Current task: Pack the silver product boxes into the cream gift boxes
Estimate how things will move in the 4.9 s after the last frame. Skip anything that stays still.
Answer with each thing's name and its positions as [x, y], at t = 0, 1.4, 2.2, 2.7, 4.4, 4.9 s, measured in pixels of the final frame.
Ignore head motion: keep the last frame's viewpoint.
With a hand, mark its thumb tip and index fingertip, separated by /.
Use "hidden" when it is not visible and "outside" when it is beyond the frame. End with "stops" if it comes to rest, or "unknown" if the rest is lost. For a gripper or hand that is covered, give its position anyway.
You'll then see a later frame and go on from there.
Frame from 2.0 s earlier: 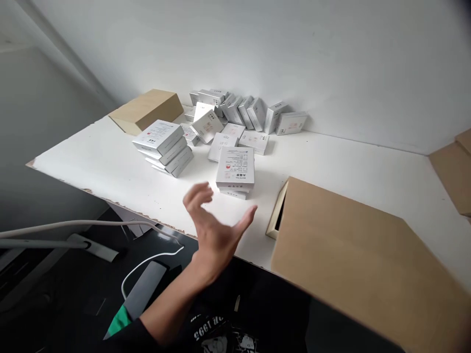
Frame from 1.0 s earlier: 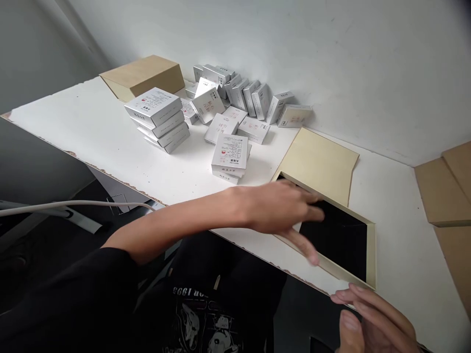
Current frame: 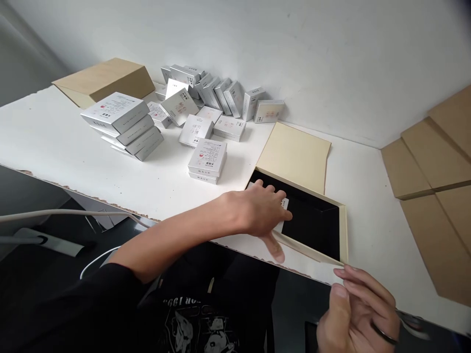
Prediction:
cream gift box: [300, 211] [290, 214] [296, 217] [294, 210] [290, 209] [290, 209]
silver product box: [271, 208] [252, 215] stops
silver product box: [208, 158] [226, 151] [278, 200] [321, 226] [307, 236] [307, 236]
silver product box: [205, 176] [205, 176] [205, 176] [205, 176] [194, 165] [186, 185]
left hand: [280, 252]/[282, 227] [245, 160]/[229, 141] [294, 205]/[273, 191] [290, 242]/[311, 188] [211, 175]/[191, 145] [193, 203]/[183, 178]
right hand: [331, 279]/[341, 284] [290, 261]/[338, 259] [297, 265]/[338, 261] [312, 269]/[355, 266] [303, 260]/[297, 228] unknown

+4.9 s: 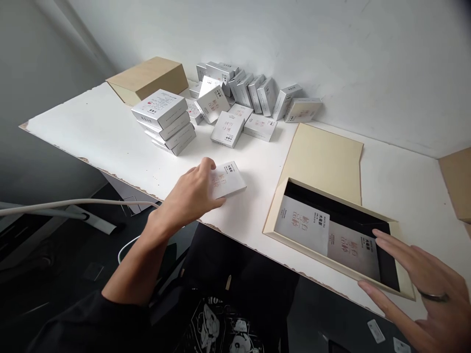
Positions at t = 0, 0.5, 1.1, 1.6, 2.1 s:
silver product box: [225, 180] [380, 240] [352, 239] [343, 239] [346, 241]
left hand: [227, 199]/[218, 173] [356, 278]/[393, 231] [320, 256]/[337, 218] [323, 254]/[334, 218] [321, 253]/[331, 218]

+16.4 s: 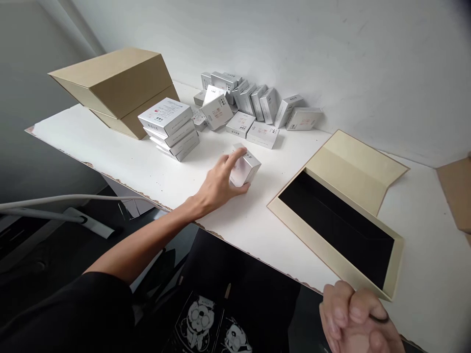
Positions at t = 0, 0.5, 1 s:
cream gift box: [337, 224] [352, 228] [344, 223]
silver product box: [244, 168] [340, 208] [311, 222]
left hand: [245, 181]/[245, 145] [303, 220]/[367, 207] [331, 243]/[326, 229]
right hand: [375, 330]/[353, 333] [338, 260]/[357, 260] [367, 270]/[377, 285]

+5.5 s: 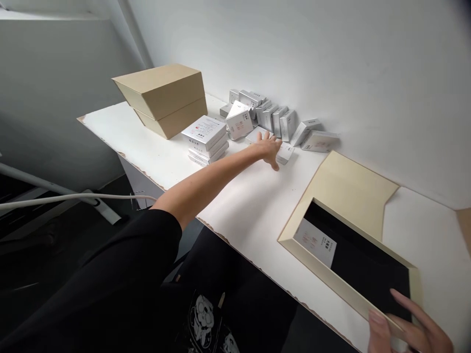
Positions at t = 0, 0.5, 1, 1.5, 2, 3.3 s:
silver product box: [283, 153] [312, 148] [334, 249] [326, 244] [317, 240] hidden
silver product box: [240, 125] [240, 125] [240, 125] [240, 125] [241, 124] [365, 245]
left hand: [278, 172]/[280, 148] [296, 168]/[304, 141] [322, 281]/[355, 261] [368, 280]/[363, 256] [269, 148]/[257, 128] [323, 254]/[341, 223]
right hand: [370, 300]/[380, 321] [369, 301]/[376, 315] [370, 301]/[375, 314] [367, 302]/[377, 317] [369, 302]/[378, 318] [368, 298]/[375, 311]

